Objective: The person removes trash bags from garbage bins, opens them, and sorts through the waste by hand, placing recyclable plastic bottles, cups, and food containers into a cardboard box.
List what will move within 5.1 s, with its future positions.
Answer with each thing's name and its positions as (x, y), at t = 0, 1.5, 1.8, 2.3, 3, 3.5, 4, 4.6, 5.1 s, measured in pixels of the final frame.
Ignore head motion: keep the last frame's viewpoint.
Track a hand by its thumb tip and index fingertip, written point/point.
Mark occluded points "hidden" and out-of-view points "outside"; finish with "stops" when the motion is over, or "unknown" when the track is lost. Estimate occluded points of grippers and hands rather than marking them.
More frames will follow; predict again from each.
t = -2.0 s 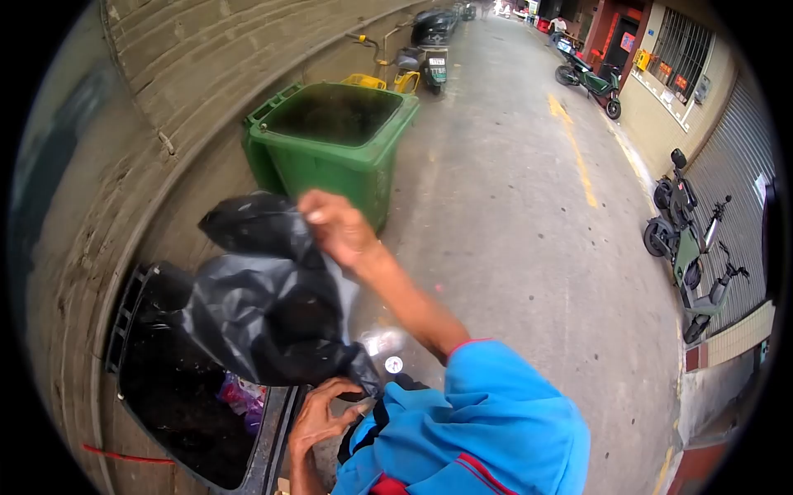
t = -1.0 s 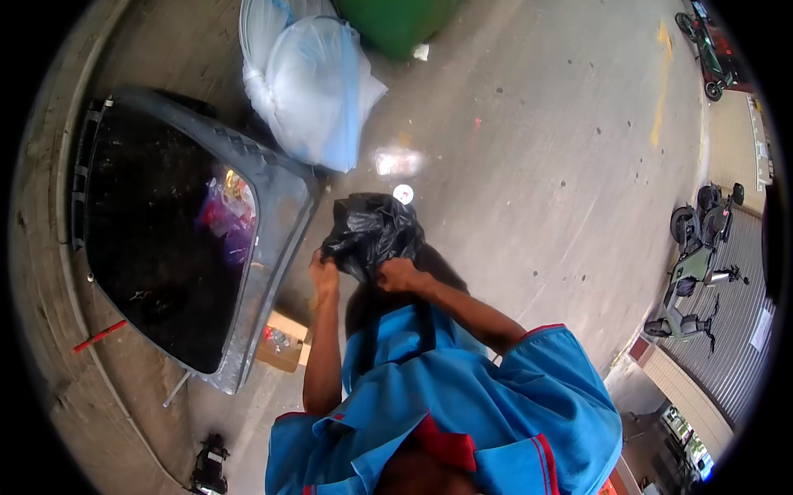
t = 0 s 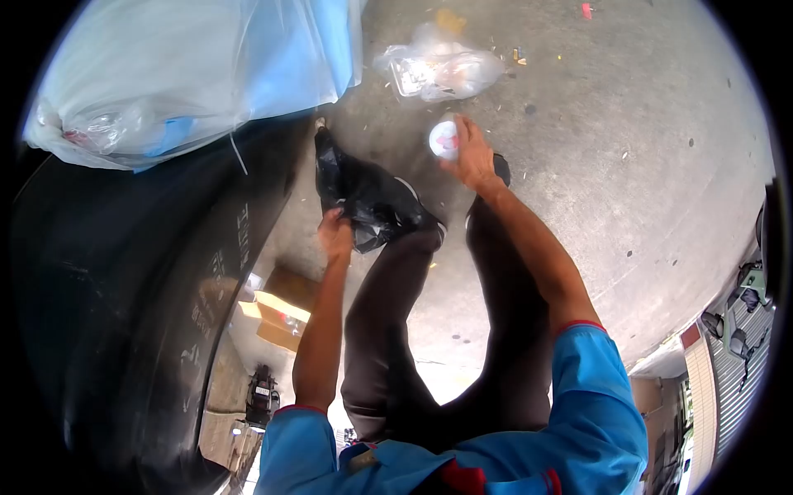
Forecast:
black plastic trash bag: (369, 196) (321, 285) stops
plastic drink cup with white label: (446, 140) hidden hidden outside outside outside outside (133, 491) (122, 481)
red drinking straw: hidden hidden hidden hidden hidden hidden hidden (119, 487) (106, 474)

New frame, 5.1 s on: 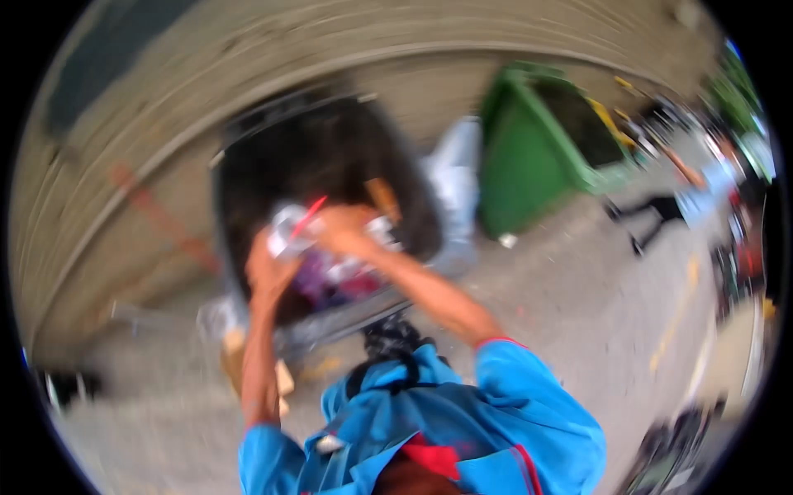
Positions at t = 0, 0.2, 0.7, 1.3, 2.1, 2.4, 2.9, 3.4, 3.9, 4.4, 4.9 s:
plastic drink cup with white label: (289, 231) (288, 234) (289, 219) (287, 231) (266, 233) (265, 239) (275, 236) (263, 279) (261, 246) (283, 421) (271, 402)
red drinking straw: (309, 217) (299, 222) (308, 192) (314, 233) hidden hidden hidden hidden hidden hidden hidden
left hand: (299, 245)/(280, 224) (298, 251)/(284, 225) (300, 238)/(301, 223) (287, 247)/(274, 223) (275, 229)/(279, 219) (273, 235)/(277, 221) (284, 248)/(265, 217) (275, 283)/(268, 257) (268, 258)/(243, 234) (272, 415)/(275, 413) (263, 399)/(273, 402)
right hand: (315, 237)/(323, 231) (320, 225)/(327, 230) (329, 195)/(315, 210) (335, 235)/(342, 244) (369, 229)/(367, 230) (390, 218)/(386, 220) (429, 225)/(422, 225) (430, 249)/(423, 252) (425, 246)/(418, 252) (417, 230)/(411, 235) (302, 215)/(314, 218)

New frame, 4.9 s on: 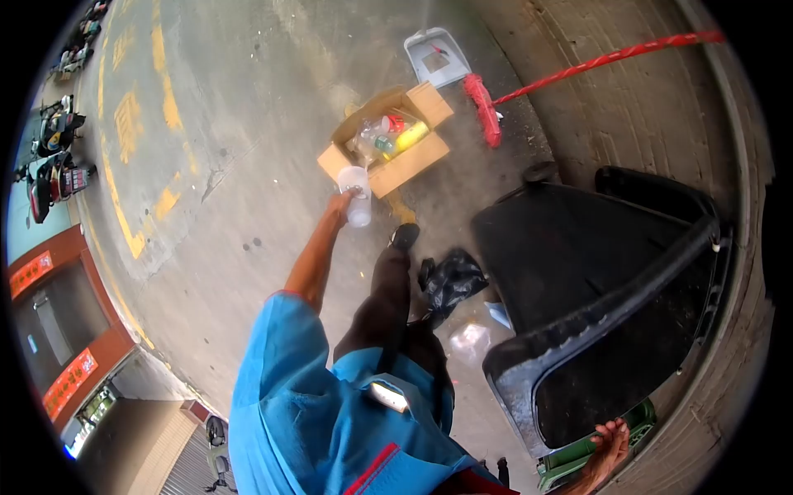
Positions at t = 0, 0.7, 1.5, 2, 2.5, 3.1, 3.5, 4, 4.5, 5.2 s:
plastic drink cup with white label: (356, 196) (410, 120) stops
small clear plastic cup: hidden hidden hidden hidden hidden hidden hidden hidden (608, 315) (647, 430)
left hand: (357, 187)/(355, 193) (405, 129)/(390, 129) (460, 395)/(470, 383) (529, 422)/(524, 404) (525, 417)/(519, 399) (457, 401)/(448, 385) (468, 378)/(458, 365) (464, 389)/(456, 377) (482, 420)/(483, 403) (507, 427)/(502, 410)
right hand: (627, 424)/(620, 417) (599, 422)/(598, 422) (618, 426)/(611, 421) (606, 320)/(604, 316) (600, 316)/(596, 320) (589, 265)/(599, 261) (590, 246)/(592, 241) (594, 264)/(599, 259) (606, 311)/(617, 299) (654, 418)/(657, 398)

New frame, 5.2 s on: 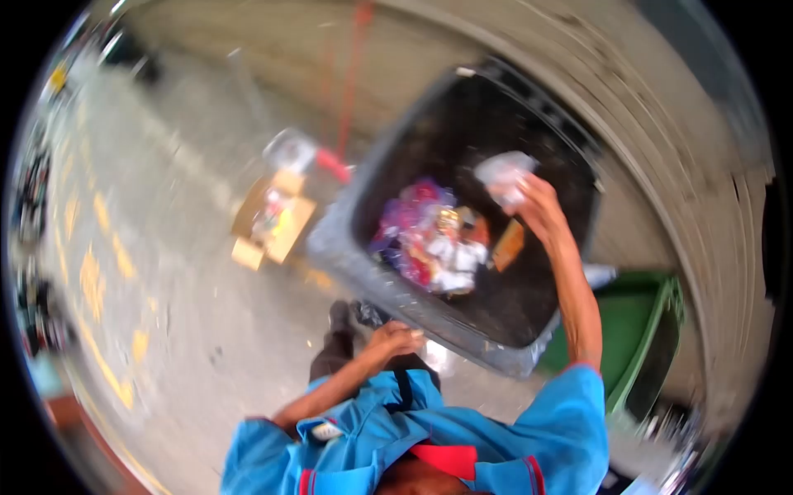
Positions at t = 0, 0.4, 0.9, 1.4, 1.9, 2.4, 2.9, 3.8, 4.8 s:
small clear plastic cup: (506, 177) (293, 250) (234, 264) (241, 239) (248, 248) stops
clear plastic food container: hidden hidden (439, 352) (439, 352) (439, 352) (439, 352) (439, 352) (443, 360) (458, 386)
clear rectangular container lid: hidden hidden hidden hidden hidden hidden hidden (446, 361) (464, 388)
left hand: (413, 329)/(410, 326) (293, 295)/(270, 236) (237, 250)/(232, 263) (249, 237)/(230, 255) (288, 305)/(289, 306) (335, 334)/(333, 333) (402, 369)/(402, 365) (437, 353)/(447, 349) (450, 385)/(448, 384)
right hand: (502, 167)/(487, 160) (304, 256)/(298, 216) (385, 151)/(386, 144) (636, 332)/(638, 336) (600, 407)/(600, 407) (502, 432)/(497, 430) (438, 371)/(440, 367) (443, 376)/(459, 377) (457, 403)/(465, 399)

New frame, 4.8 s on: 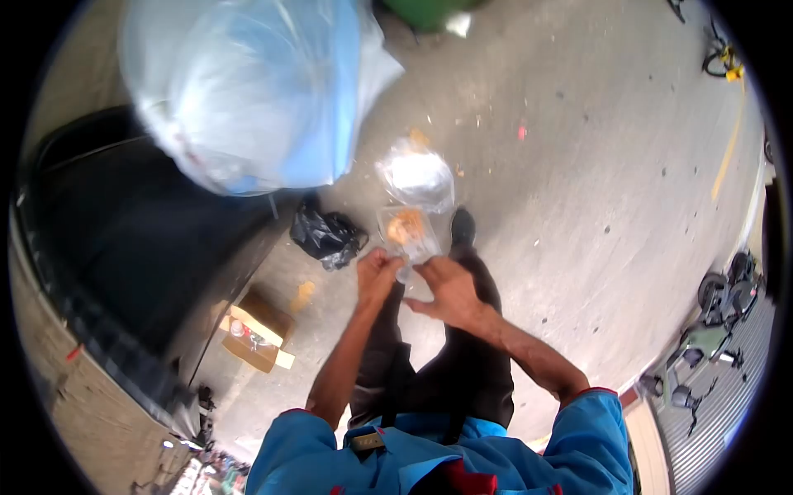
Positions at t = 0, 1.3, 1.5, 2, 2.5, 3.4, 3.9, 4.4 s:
clear plastic food container: (406, 234) (83, 413) (82, 396) (91, 369) (88, 365) (113, 359) (168, 347) (133, 368)
clear rectangular container lid: (409, 231) (83, 437) (78, 417) (72, 376) (70, 355) (69, 344) (132, 392) (97, 366)
left hand: (398, 249)/(392, 257) (85, 437)/(84, 402) (85, 424)/(84, 395) (88, 403)/(88, 374) (82, 404)/(80, 371) (116, 390)/(113, 376) (165, 372)/(165, 360) (135, 395)/(129, 380)
right hand: (413, 288)/(419, 260) (100, 468)/(90, 448) (91, 442)/(92, 422) (59, 373)/(73, 365) (55, 346)/(71, 346) (53, 341)/(65, 330) (114, 389)/(114, 377) (84, 368)/(87, 361)

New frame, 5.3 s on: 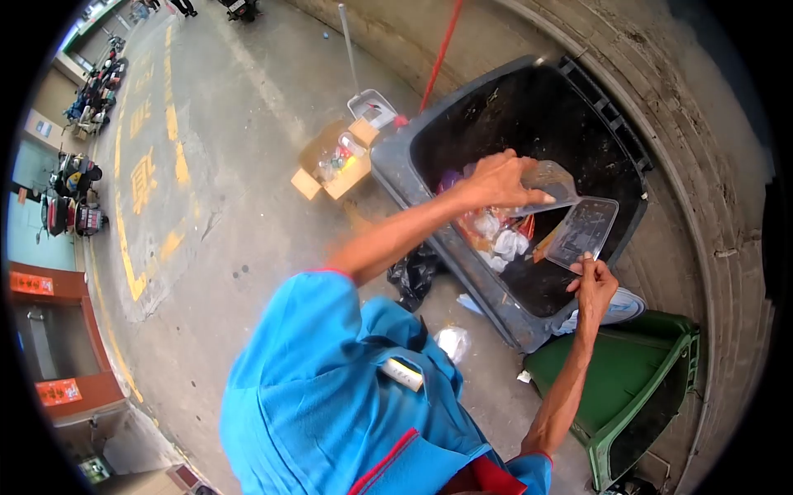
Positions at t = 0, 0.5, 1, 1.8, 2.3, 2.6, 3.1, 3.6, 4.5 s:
clear plastic food container: (543, 187) (458, 238) (418, 306) (310, 220) (316, 165) (321, 169) (321, 169) hidden hidden
clear rectangular container lid: (582, 234) (472, 237) (422, 303) (307, 220) (314, 165) (320, 168) (320, 169) hidden hidden
left hand: (542, 203)/(528, 165) (442, 245)/(458, 237) (413, 321)/(422, 314) (306, 218)/(310, 224) (315, 166)/(308, 173) (319, 169)/(312, 174) (320, 171)/(311, 180) (365, 244)/(365, 249) (455, 332)/(457, 327)
right hand: (588, 251)/(579, 259) (443, 297)/(455, 300) (397, 354)/(410, 350) (345, 256)/(351, 256) (391, 282)/(391, 290) (393, 276)/(393, 283) (391, 271)/(391, 280) (430, 333)/(425, 334) (441, 355)/(436, 354)

